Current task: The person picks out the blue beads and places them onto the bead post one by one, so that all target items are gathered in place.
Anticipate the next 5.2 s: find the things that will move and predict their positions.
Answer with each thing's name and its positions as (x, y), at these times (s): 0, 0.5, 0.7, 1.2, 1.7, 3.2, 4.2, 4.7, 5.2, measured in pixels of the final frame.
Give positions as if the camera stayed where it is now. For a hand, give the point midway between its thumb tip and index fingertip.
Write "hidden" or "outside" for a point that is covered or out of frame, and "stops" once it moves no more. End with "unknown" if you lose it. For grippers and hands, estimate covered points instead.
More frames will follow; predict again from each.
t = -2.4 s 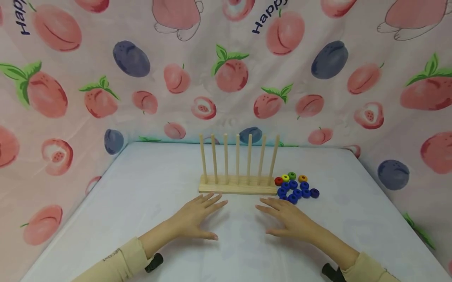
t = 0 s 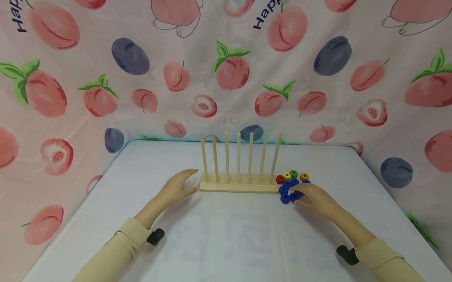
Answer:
blue ring bead: (294, 197) (294, 197) (294, 197) (294, 197) (294, 197) (274, 188) (245, 170) (233, 172) (223, 164)
right hand: (294, 196) (294, 197) (294, 198) (294, 198) (294, 198) (273, 188) (243, 171) (231, 172) (222, 165)

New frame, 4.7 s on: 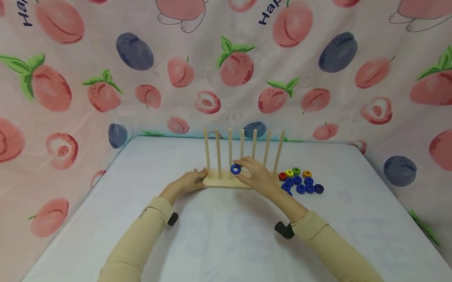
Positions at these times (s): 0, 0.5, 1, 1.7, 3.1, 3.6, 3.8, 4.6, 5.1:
blue ring bead: (236, 168) (226, 161) (220, 152) (218, 132) (217, 126) (221, 176) stops
right hand: (234, 169) (226, 162) (220, 153) (218, 132) (217, 128) (217, 127) (217, 127) (217, 127) (221, 125)

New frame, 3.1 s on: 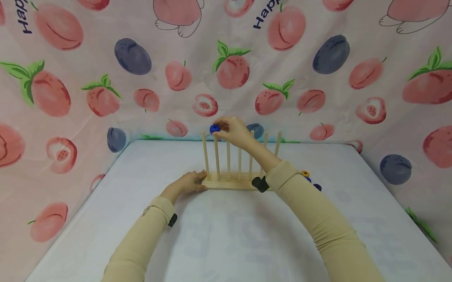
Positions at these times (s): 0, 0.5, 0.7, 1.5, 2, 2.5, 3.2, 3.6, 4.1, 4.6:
blue ring bead: (215, 128) (219, 178) stops
right hand: (214, 130) (214, 129) (214, 129) (215, 129) (219, 127) (224, 128) (228, 140) (238, 155) (258, 161) (269, 164)

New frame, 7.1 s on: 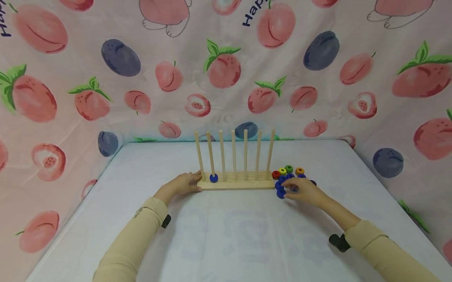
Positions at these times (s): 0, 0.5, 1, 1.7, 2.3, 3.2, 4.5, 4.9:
blue ring bead: (281, 193) (281, 194) (281, 193) (280, 193) (279, 192) (270, 190) (244, 184) (239, 182)
right hand: (284, 191) (281, 192) (281, 194) (280, 192) (279, 192) (272, 191) (244, 186) (240, 183)

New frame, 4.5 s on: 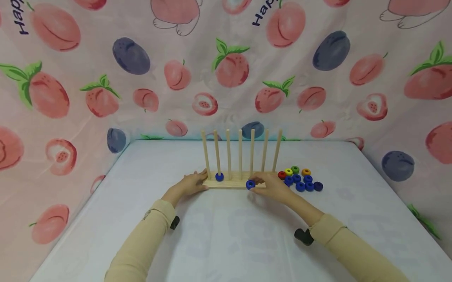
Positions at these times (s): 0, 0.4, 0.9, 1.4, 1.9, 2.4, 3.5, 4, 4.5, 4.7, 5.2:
blue ring bead: (251, 184) (246, 182) (241, 177) (235, 171) (227, 165) (222, 159) (215, 139) (217, 130) (215, 128) (216, 127) (216, 140)
right hand: (250, 185) (246, 183) (240, 177) (234, 171) (227, 165) (222, 159) (216, 139) (218, 131) stops

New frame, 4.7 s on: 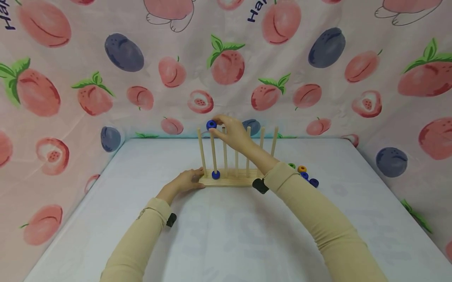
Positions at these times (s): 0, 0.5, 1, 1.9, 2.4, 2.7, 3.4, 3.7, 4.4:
blue ring bead: (212, 125) (212, 139) (215, 171) stops
right hand: (211, 126) (212, 126) (212, 127) (219, 128) (229, 134) (240, 138) (268, 147) (276, 151) (289, 161)

